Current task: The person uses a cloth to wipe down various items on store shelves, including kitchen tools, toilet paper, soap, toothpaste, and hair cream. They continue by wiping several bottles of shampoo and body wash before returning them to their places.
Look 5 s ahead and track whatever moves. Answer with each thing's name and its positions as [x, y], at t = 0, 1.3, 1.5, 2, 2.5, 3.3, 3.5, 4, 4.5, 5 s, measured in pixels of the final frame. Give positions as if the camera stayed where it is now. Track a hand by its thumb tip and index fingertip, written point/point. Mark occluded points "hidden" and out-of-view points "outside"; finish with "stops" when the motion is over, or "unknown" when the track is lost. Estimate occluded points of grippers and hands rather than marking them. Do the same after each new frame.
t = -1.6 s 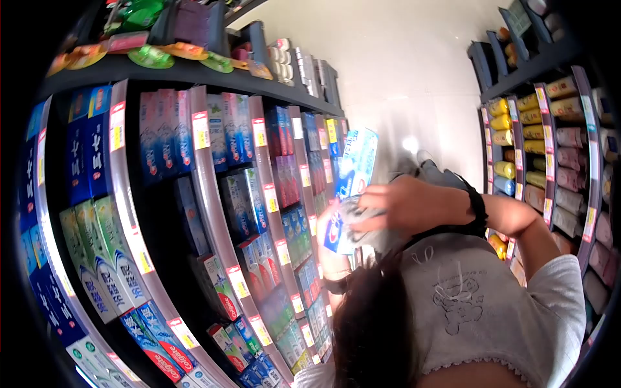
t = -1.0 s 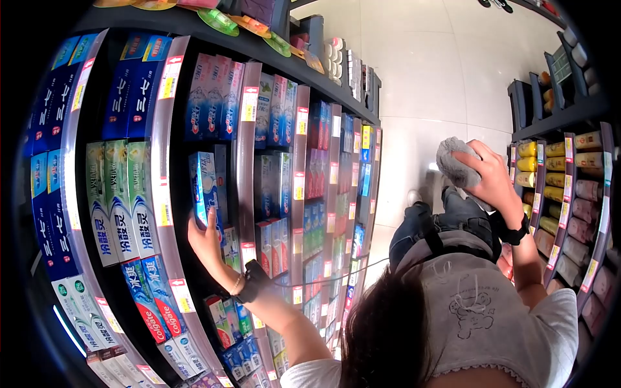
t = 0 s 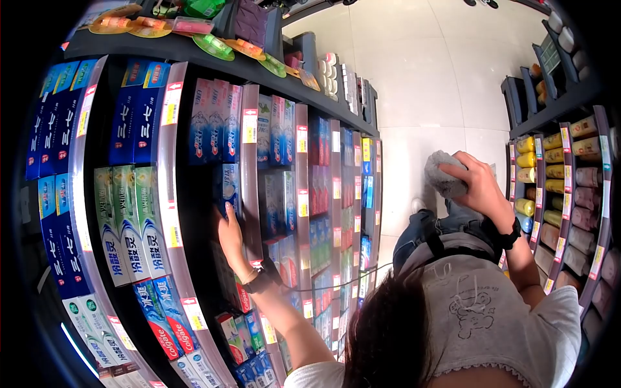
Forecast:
gray cleaning cloth: [444, 174] [423, 177] [411, 184] [395, 188] [414, 182] [492, 134] [487, 131] [435, 102] [404, 93] [391, 76]
pink and blue toothpaste box: [200, 120] [424, 159] [421, 157] [431, 155] [408, 155] [263, 159] [223, 164] [195, 144] [201, 125] [199, 121]
left hand: [229, 203]/[214, 202] [404, 194]/[392, 181] [406, 198]/[390, 187] [387, 184]/[378, 173] [388, 189]/[400, 186] [249, 199]/[247, 205] [222, 202]/[220, 208] [195, 172]/[186, 185] [196, 152]/[182, 157] [198, 151]/[178, 166]
right hand: [460, 194]/[443, 168] [425, 195]/[418, 168] [421, 204]/[408, 175] [402, 205]/[390, 180] [426, 197]/[410, 178] [495, 149]/[491, 121] [491, 146]/[486, 120] [443, 118]/[434, 93] [410, 107]/[401, 84] [404, 88]/[388, 70]

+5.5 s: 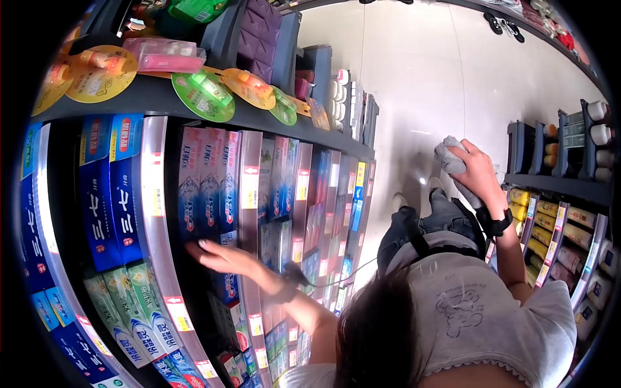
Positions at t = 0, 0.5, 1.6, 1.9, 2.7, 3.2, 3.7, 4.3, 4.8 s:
gray cleaning cloth: [451, 158] [451, 158] [441, 164] [407, 186] [401, 183] [405, 160] [444, 141] [447, 163] [443, 167]
white and blue toothpaste box with green leaf: [266, 178] [266, 178] [295, 187] [383, 179] [396, 166] [389, 170] [370, 182] [278, 204] [270, 191]
left hand: [202, 245]/[190, 242] [273, 216]/[262, 228] [302, 221]/[284, 223] [370, 214]/[358, 200] [377, 203]/[371, 194] [364, 211]/[365, 199] [348, 212]/[343, 201] [282, 237]/[266, 233] [273, 219]/[261, 222]
right hand: [455, 173]/[450, 148] [456, 171]/[450, 146] [447, 179]/[440, 157] [416, 201]/[401, 180] [406, 201]/[394, 180] [405, 178]/[402, 155] [444, 156]/[446, 133] [449, 176]/[450, 151] [444, 181]/[443, 156]

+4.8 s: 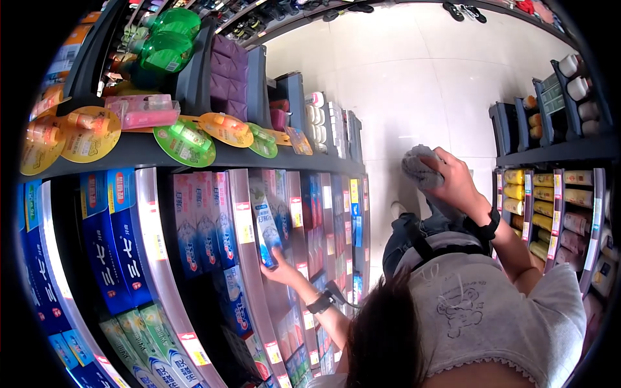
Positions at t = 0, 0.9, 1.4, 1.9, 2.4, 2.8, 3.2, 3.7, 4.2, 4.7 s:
gray cleaning cloth: [422, 168] [411, 173] [414, 128] [446, 37] [434, 15] outside outside outside [256, 5] [233, 38]
white and blue toothpaste box with green leaf: [265, 223] [257, 207] [257, 207] hidden hidden hidden hidden hidden hidden hidden
purple soap box: [228, 107] [228, 107] [228, 107] [228, 107] [228, 107] [228, 107] [228, 107] [228, 107] [228, 107] [256, 60]
left hand: [272, 248]/[262, 253] [262, 242]/[267, 245] [266, 240]/[261, 252] [327, 119]/[316, 122] [313, 27]/[297, 27] [289, 4]/[279, 7] [270, 14]/[265, 17] [241, 22]/[238, 31] [215, 44]/[213, 49] [228, 39]/[227, 39]
right hand: [427, 182]/[420, 157] [417, 190]/[414, 166] [421, 142]/[415, 120] [450, 47]/[443, 28] [433, 18]/[430, 5] outside outside outside [260, 5]/[249, 7] [240, 32]/[228, 40]

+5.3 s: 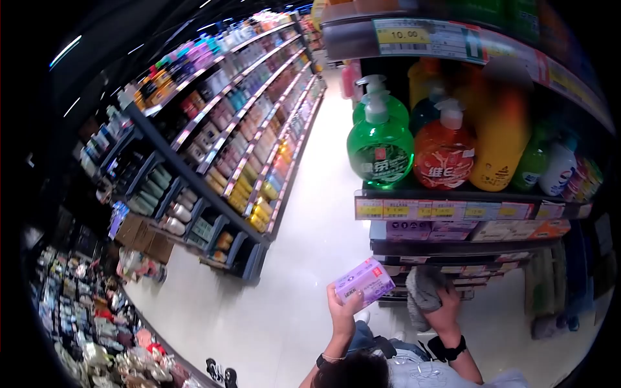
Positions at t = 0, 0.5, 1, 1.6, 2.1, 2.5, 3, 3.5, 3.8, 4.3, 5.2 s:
gray cleaning cloth: [423, 292] [428, 297] [429, 310] [409, 336] [332, 259] [282, 176] [282, 142] [280, 107] [281, 104] [258, 110] [249, 102]
purple soap box: [363, 284] [350, 264] [378, 237] [393, 236] hidden hidden hidden hidden hidden hidden hidden
white hair cream jar with tan lid: hidden hidden hidden hidden [204, 137] [204, 137] [204, 137] [204, 137] [204, 137] [203, 146] [206, 152]
left hand: [357, 290]/[346, 281] [351, 278]/[329, 261] [386, 236]/[376, 208] [409, 232]/[400, 212] [329, 217]/[324, 200] [243, 195]/[243, 189] [245, 154]/[247, 148] [238, 124]/[237, 124] [206, 129]/[198, 133] [207, 144]/[204, 150] [208, 149]/[201, 155]
right hand: [418, 301]/[428, 278] [424, 302]/[436, 284] [420, 313]/[442, 307] [394, 339]/[417, 337] [333, 273]/[332, 251] [284, 184]/[281, 169] [283, 146]/[282, 137] [282, 110]/[280, 103] [282, 108]/[281, 100] [260, 113]/[257, 108] [252, 104]/[247, 101]

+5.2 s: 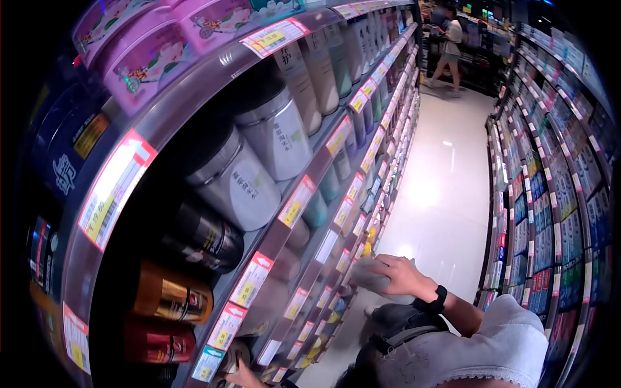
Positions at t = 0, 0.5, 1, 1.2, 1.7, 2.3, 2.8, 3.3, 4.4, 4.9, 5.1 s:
gray cleaning cloth: [372, 275] [381, 235] [336, 279] [284, 305] outside outside outside outside outside outside outside
white hair cream jar with tan lid: [236, 357] [239, 367] [293, 375] [307, 383] outside outside outside outside outside outside outside
left hand: [240, 353]/[226, 358] [241, 358]/[220, 377] [296, 384]/[280, 381] outside/[298, 387] outside outside outside outside outside outside outside
right hand: [379, 286]/[366, 268] [378, 240]/[391, 191] [338, 286]/[333, 229] [293, 319]/[256, 242] outside/[152, 379] outside/[181, 351] outside outside [322, 386]/outside outside outside

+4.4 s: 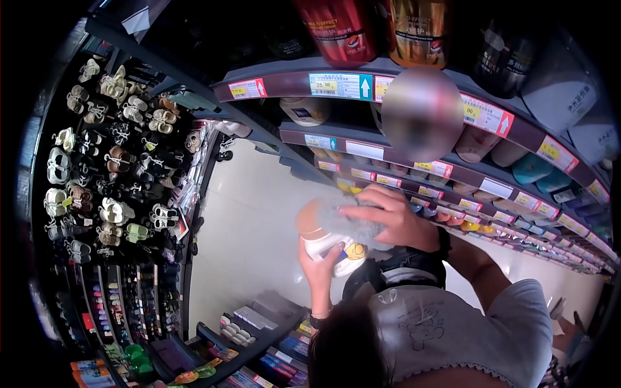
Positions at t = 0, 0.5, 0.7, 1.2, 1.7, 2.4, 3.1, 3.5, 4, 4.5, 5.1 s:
gray cleaning cloth: [349, 219] [338, 191] [348, 247] [325, 242] [323, 271] [340, 218] [365, 202] [380, 195] [383, 174] [384, 185] [389, 174]
white hair cream jar with tan lid: [332, 239] [326, 237] [301, 227] [286, 239] [285, 237] [286, 227] [322, 217] [325, 145] [347, 120] [342, 119] [348, 122]
left hand: [340, 244]/[316, 222] [292, 241]/[303, 213] [271, 241]/[280, 219] [260, 249]/[273, 225] [257, 245]/[274, 227] [255, 235]/[272, 218] [295, 214]/[310, 202] [325, 151]/[307, 135] [357, 121]/[331, 103] [355, 117]/[343, 101] [309, 114]/[300, 105]
right hand: [362, 228]/[343, 214] [344, 211]/[332, 187] [358, 258]/[339, 251] [328, 260]/[318, 242] [329, 285]/[312, 296] [339, 238]/[336, 219] [370, 226]/[364, 193] [383, 213]/[377, 171] [377, 185]/[387, 153] [376, 192]/[392, 165] [382, 180]/[395, 153]

